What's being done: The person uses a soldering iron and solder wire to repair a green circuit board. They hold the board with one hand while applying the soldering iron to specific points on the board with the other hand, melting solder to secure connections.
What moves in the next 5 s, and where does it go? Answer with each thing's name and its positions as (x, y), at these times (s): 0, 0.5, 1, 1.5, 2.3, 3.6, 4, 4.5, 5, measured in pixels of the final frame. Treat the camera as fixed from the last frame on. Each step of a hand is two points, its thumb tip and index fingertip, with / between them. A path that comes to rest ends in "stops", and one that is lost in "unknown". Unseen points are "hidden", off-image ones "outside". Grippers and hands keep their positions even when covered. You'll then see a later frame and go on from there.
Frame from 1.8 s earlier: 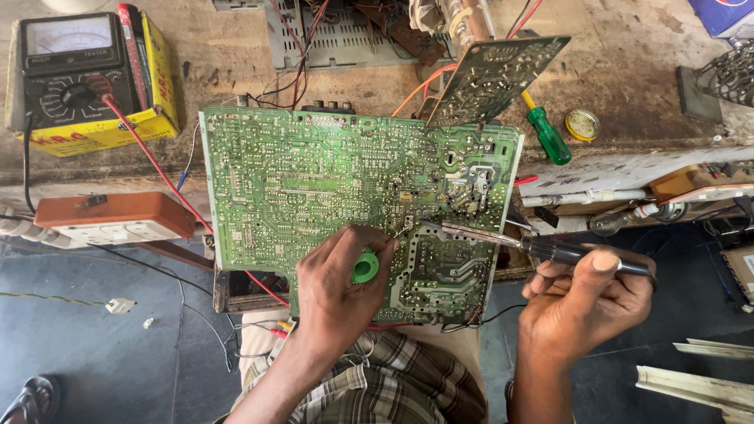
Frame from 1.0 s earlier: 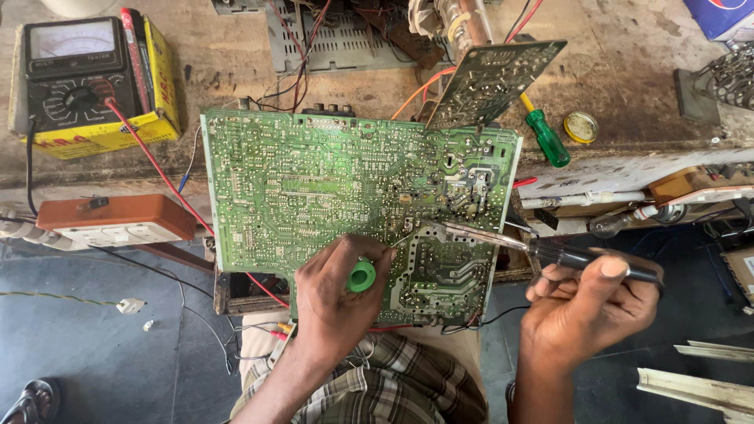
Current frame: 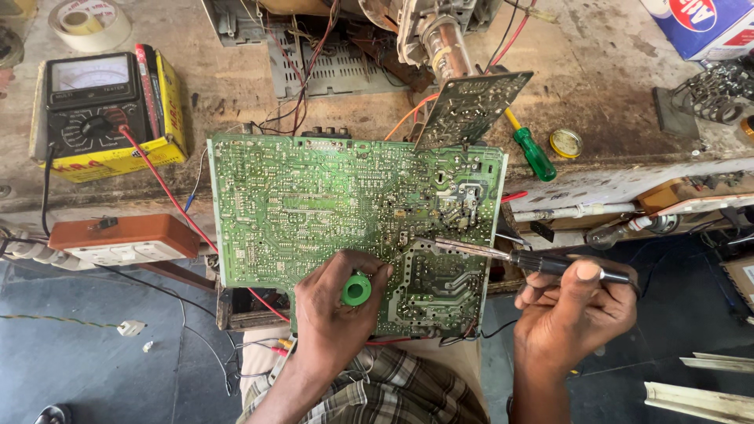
right hand: (585, 265)/(568, 275) (583, 264)/(568, 274) (586, 264)/(569, 273) (587, 266)/(572, 274) (604, 273)/(580, 277) (587, 269)/(573, 278) (590, 270)/(573, 279) stops

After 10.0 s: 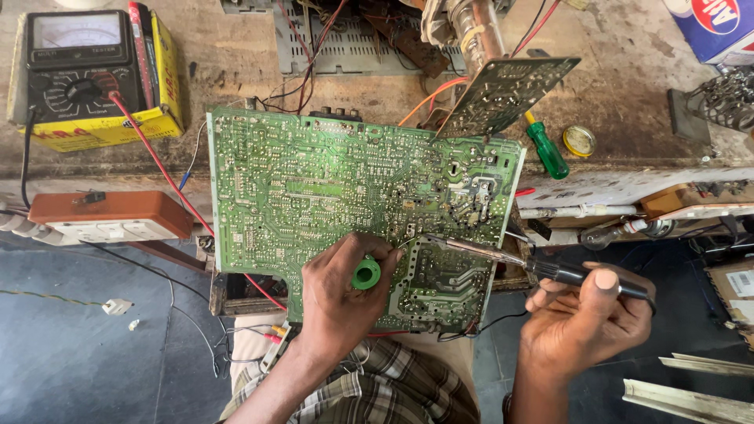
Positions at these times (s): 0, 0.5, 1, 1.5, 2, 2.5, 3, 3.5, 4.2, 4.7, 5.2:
black-handled soldering iron: (537, 266) (535, 263) (534, 264) (542, 260) (609, 233) (599, 205) (588, 200) (586, 199) (576, 195) stops
green spool of solder wire: (365, 274) (364, 276) (366, 275) (364, 271) (358, 238) (424, 187) (438, 177) stops
left hand: (396, 255)/(383, 255) (397, 255)/(383, 255) (397, 255)/(383, 256) (396, 253)/(382, 252) (405, 225)/(387, 226) (479, 172)/(469, 151) (493, 156)/(486, 148) stops
right hand: (605, 274)/(585, 273) (601, 272)/(583, 270) (598, 273)/(582, 271) (612, 273)/(591, 269) (679, 279)/(639, 266) (671, 249)/(634, 231) (657, 239)/(625, 222) (653, 240)/(625, 219) (642, 231)/(601, 214) stops

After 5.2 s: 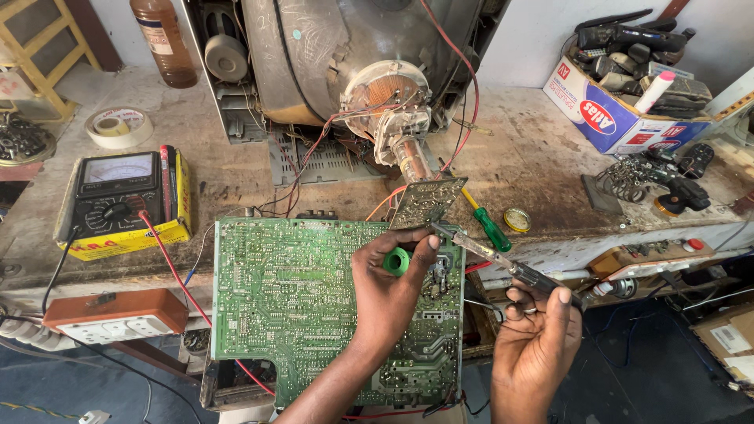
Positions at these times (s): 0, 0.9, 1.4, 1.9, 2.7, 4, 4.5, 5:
black-handled soldering iron: (514, 269) (516, 267) (526, 266) (526, 260) (524, 259) (516, 256) stops
green spool of solder wire: (396, 261) (381, 271) (386, 270) (391, 263) (391, 262) (391, 261) (393, 260) (382, 269)
left hand: (434, 243)/(432, 239) (415, 249)/(415, 252) (422, 253)/(415, 261) (430, 242)/(423, 251) (431, 242)/(425, 250) (430, 241)/(425, 246) (431, 240)/(425, 245) (422, 247)/(416, 254)
right hand: (567, 292)/(537, 282) (571, 291)/(538, 280) (582, 291)/(550, 280) (582, 286)/(556, 276) (576, 281)/(553, 273) (561, 276)/(540, 269) stops

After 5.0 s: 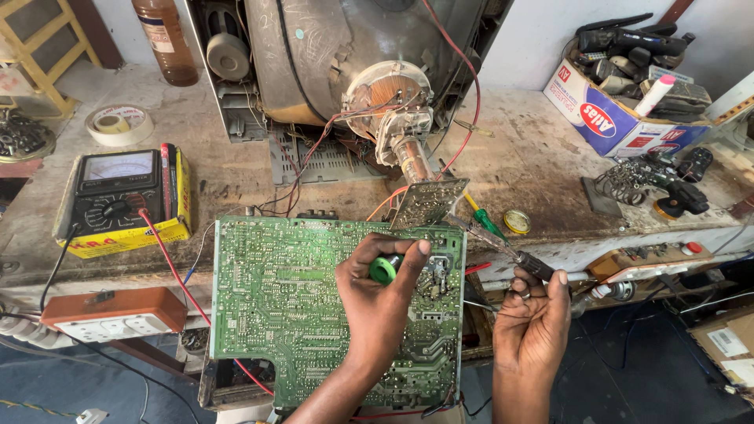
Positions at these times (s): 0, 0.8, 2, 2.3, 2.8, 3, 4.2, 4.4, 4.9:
black-handled soldering iron: (520, 258) (519, 258) (514, 264) (513, 267) (520, 285) (519, 289) (511, 282) (507, 279) (498, 276)
green spool of solder wire: (384, 270) (367, 280) (326, 301) (325, 302) (319, 307) (321, 309) (322, 309) stops
left hand: (424, 247)/(419, 255) (403, 257)/(400, 266) (361, 275)/(358, 282) (358, 278)/(355, 287) stops
right hand: (566, 279)/(543, 272) (563, 277)/(541, 270) (559, 281)/(539, 273) (557, 283)/(539, 275) (561, 297)/(541, 295) (557, 300)/(538, 299) (551, 300)/(530, 286) (549, 301)/(527, 282) (541, 302)/(521, 278)

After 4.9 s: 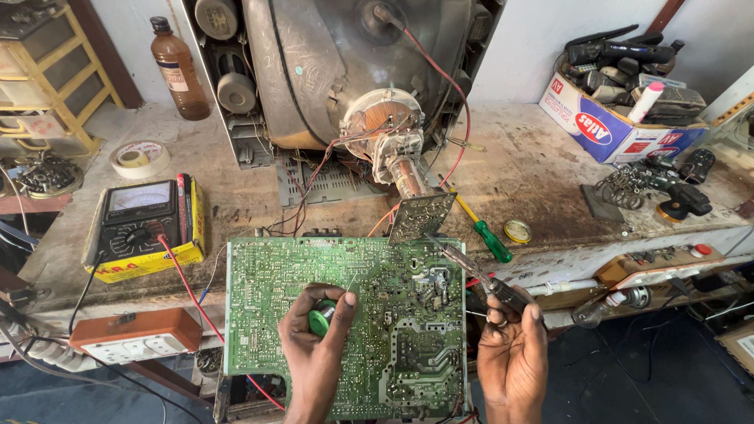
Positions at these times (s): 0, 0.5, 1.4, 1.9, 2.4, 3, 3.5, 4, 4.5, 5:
green spool of solder wire: (320, 320) (332, 309) (355, 294) (368, 288) (367, 287) (367, 287) (364, 287) (362, 285) (348, 295) (341, 299)
left hand: (350, 298)/(347, 303) (366, 286)/(360, 294) (390, 273)/(386, 277) (402, 269)/(396, 273) (402, 267)/(396, 271) (401, 268)/(395, 272) (398, 267)/(394, 270) (396, 266)/(391, 269) (381, 273)/(375, 280) (373, 278)/(369, 283)
right hand: (537, 311)/(517, 288) (536, 313)/(516, 289) (532, 310)/(515, 291) (532, 310)/(513, 290) (532, 310)/(510, 290) (528, 308)/(508, 296) stops

